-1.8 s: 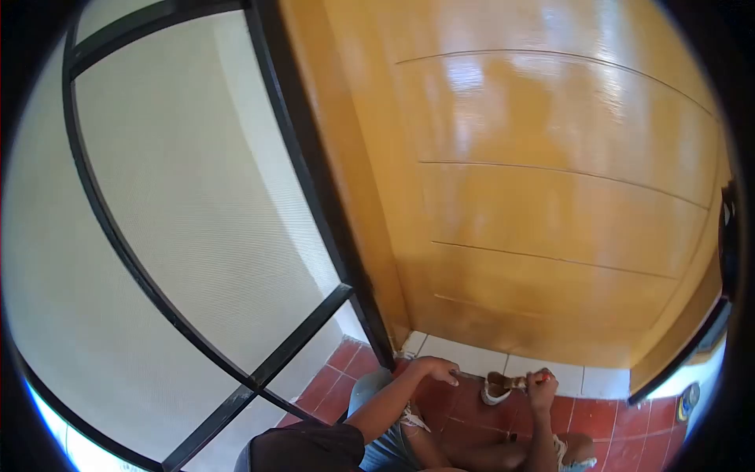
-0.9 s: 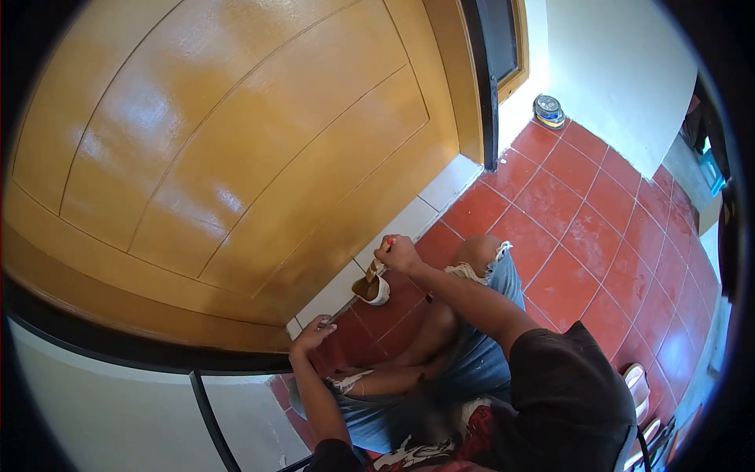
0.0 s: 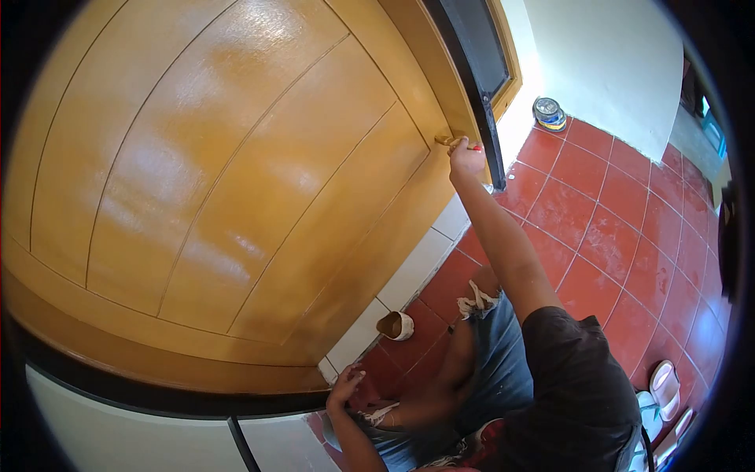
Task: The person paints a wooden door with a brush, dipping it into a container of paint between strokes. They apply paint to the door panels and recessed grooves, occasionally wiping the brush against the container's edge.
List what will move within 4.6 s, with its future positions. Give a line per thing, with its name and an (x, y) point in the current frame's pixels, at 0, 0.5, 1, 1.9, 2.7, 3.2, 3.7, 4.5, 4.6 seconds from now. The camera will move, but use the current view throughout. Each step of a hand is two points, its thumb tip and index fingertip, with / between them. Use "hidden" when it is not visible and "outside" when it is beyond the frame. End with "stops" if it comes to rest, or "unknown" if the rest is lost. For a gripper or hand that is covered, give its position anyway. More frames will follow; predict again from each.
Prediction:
paintbrush with red-tipped wooden handle: (457, 143) (458, 142) (454, 142) (302, 355) (369, 294) (380, 325) (385, 327) (377, 327) (378, 323)
left hand: (364, 373)/(361, 366) (363, 374)/(358, 367) (360, 372)/(356, 365) (358, 373)/(354, 364) (379, 375)/(373, 380) (373, 375)/(365, 368) (375, 374)/(366, 366) (381, 374)/(372, 366) (381, 376)/(373, 367)
right hand: (459, 130)/(461, 139) (458, 125)/(460, 132) (453, 130)/(455, 138) (293, 347)/(309, 350) (363, 294)/(371, 289) (381, 325)/(380, 320) (386, 330)/(390, 321) (371, 327)/(377, 320) (372, 323)/(380, 318)

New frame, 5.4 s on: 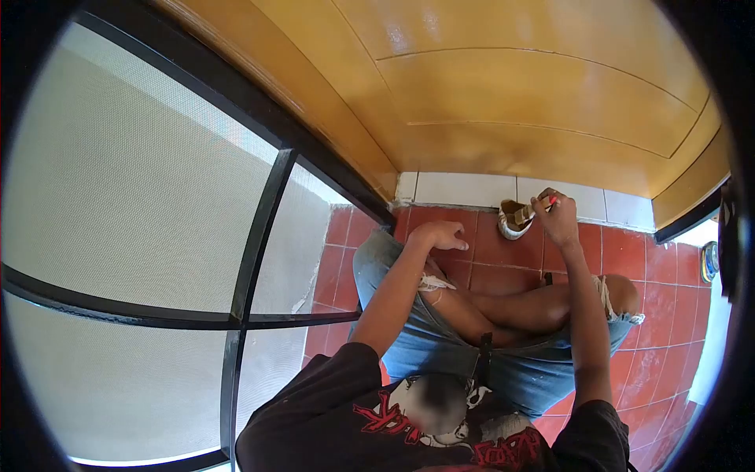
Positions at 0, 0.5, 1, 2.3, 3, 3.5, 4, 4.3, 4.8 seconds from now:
right hand: (536, 200)/(541, 202) (539, 198)/(543, 201) (541, 197)/(547, 202) (542, 191)/(551, 205) (545, 193)/(557, 208) (545, 195)/(554, 206) (549, 188)/(552, 196) (550, 188)/(553, 197) (550, 194)/(554, 204)

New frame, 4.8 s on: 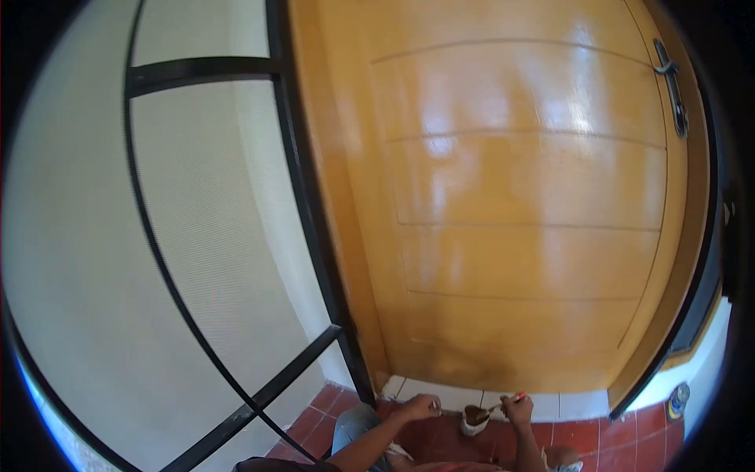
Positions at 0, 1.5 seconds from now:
paintbrush with red-tipped wooden handle: (500, 405) (513, 394)
right hand: (504, 398)/(507, 405) (518, 388)/(520, 394)

